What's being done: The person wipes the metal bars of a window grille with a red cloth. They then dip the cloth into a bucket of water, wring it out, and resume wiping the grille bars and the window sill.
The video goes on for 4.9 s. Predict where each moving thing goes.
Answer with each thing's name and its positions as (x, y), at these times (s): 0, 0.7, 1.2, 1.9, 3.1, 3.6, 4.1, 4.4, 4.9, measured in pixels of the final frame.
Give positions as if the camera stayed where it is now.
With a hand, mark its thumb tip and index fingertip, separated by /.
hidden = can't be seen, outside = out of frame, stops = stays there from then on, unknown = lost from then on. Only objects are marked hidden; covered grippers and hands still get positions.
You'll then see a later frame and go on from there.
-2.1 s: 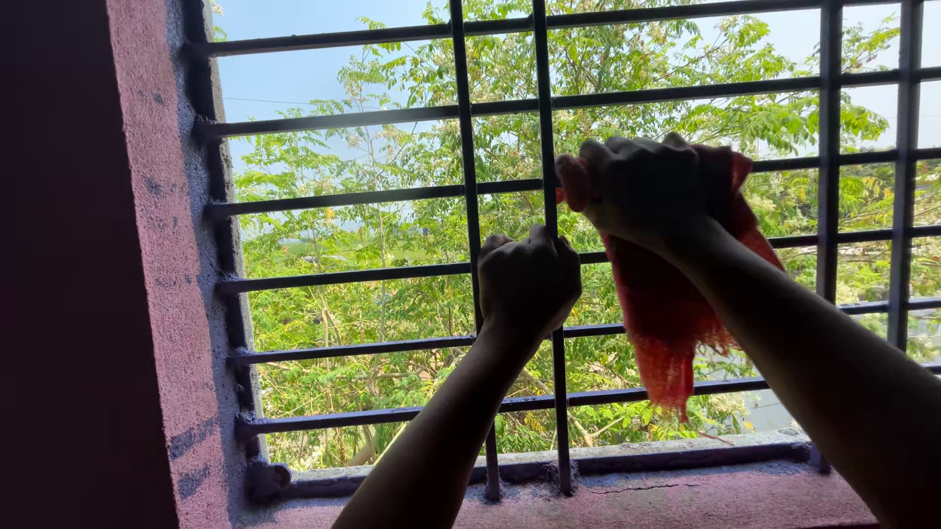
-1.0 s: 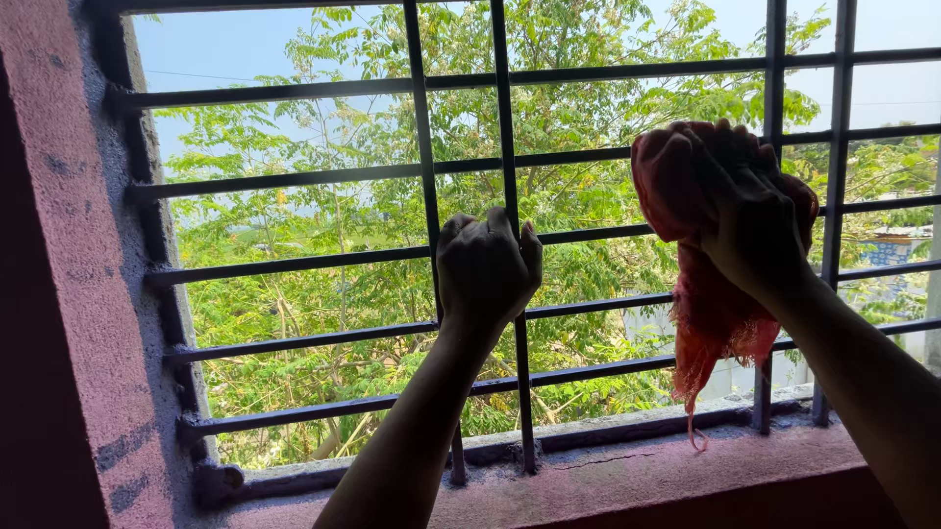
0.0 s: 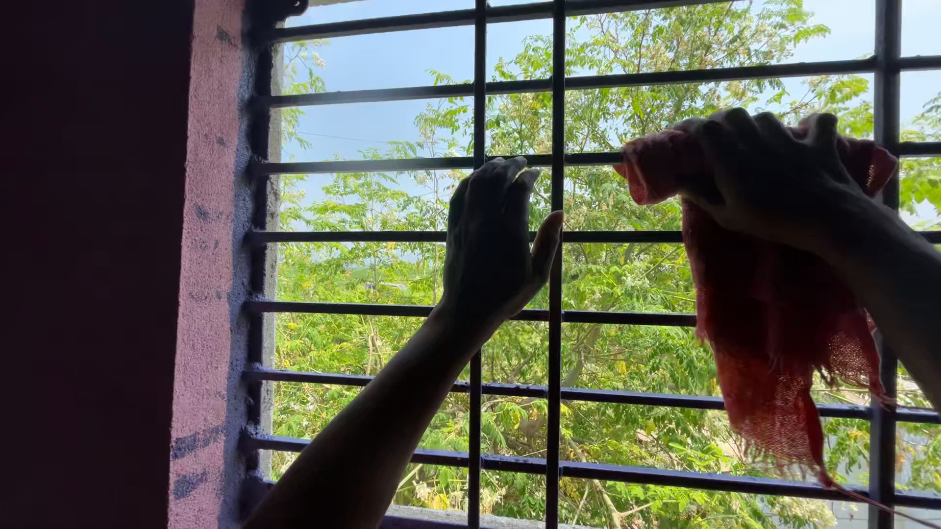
red cloth: (765, 287) (654, 265) (804, 278) (782, 281) (688, 276) (721, 282) (694, 183) (640, 224) (630, 209)
left hand: (557, 216)/(529, 174) (567, 167)/(560, 163) (561, 159)/(553, 164) (575, 167)/(551, 164) (569, 155)/(553, 160) (562, 155)/(550, 152) (556, 167)/(546, 163) (569, 165)/(552, 163) (577, 160)/(552, 158)
right hand: (679, 192)/(681, 138) (580, 180)/(601, 153) (706, 176)/(729, 144) (700, 174)/(736, 145) (597, 175)/(623, 137) (636, 176)/(653, 139) (659, 84)/(643, 57) (615, 108)/(625, 73) (568, 110)/(593, 74)

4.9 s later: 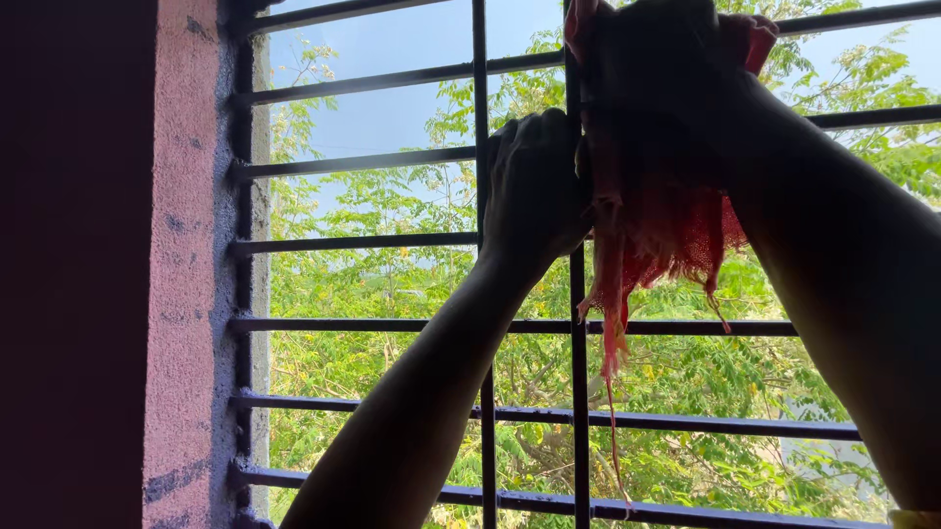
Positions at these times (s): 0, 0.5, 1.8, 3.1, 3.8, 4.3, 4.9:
red cloth: (662, 206) (854, 175) (848, 193) (888, 106) (713, 119) (638, 92) (788, 62)
left hand: (600, 148)/(570, 148) (595, 142)/(566, 143) (587, 141)/(565, 138) (625, 100)/(581, 29) (595, 48)/(555, 49) (604, 24)/(556, 48) (591, 44)/(558, 36)
right hand: (587, 95)/(614, 52) (758, 74)/(787, 25) (746, 77)/(761, 30) outside outside outside outside

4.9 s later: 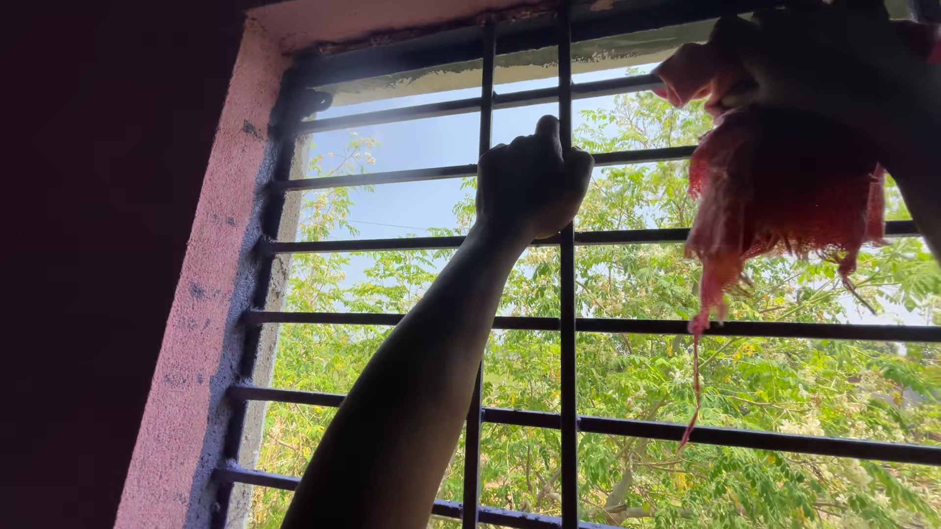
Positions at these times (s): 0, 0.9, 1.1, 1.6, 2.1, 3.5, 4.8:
red cloth: (772, 169) (633, 191) (627, 189) (740, 174) (805, 185) (742, 145) (667, 165)
left hand: (578, 151)/(550, 143) (592, 153)/(566, 150) (588, 157)/(556, 153) (575, 154)/(548, 142) (575, 154)/(550, 145) (580, 136)/(547, 83) (567, 148)/(553, 92)
right hand: (728, 113)/(728, 55) (568, 105)/(591, 85) (571, 101)/(583, 95) (713, 94)/(714, 68) (818, 86)/(835, 65) (673, 25)/(642, 16) (596, 58)/(592, 34)

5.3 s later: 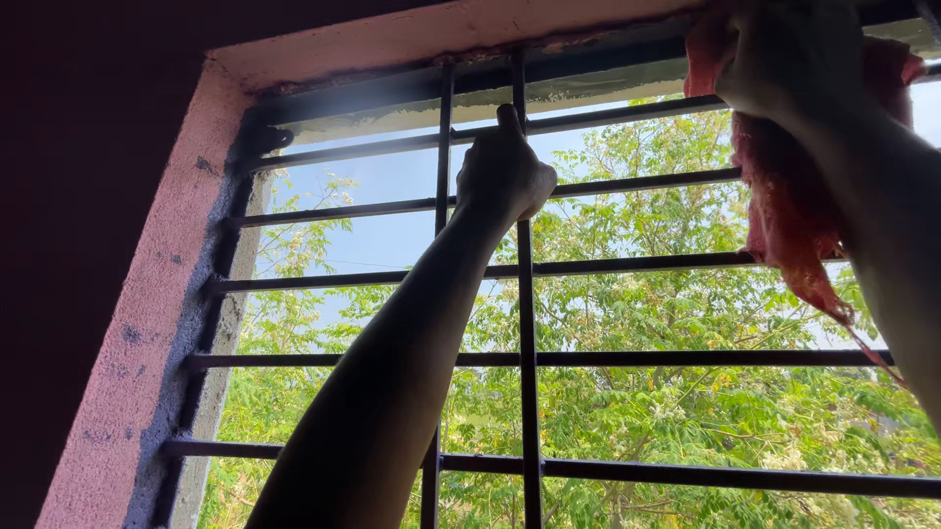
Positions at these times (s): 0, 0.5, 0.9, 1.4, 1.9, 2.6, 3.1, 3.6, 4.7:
red cloth: (787, 176) (648, 202) (765, 198) (680, 198) (827, 172) (870, 319) (881, 242) (827, 248) (809, 257)
right hand: (737, 62)/(742, 40) (579, 105)/(557, 82) (692, 94)/(677, 69) (614, 113)/(597, 96) (782, 79)/(767, 64) (775, 151)/(762, 139) (759, 113)/(746, 42) (719, 127)/(707, 81) (772, 112)/(752, 100)

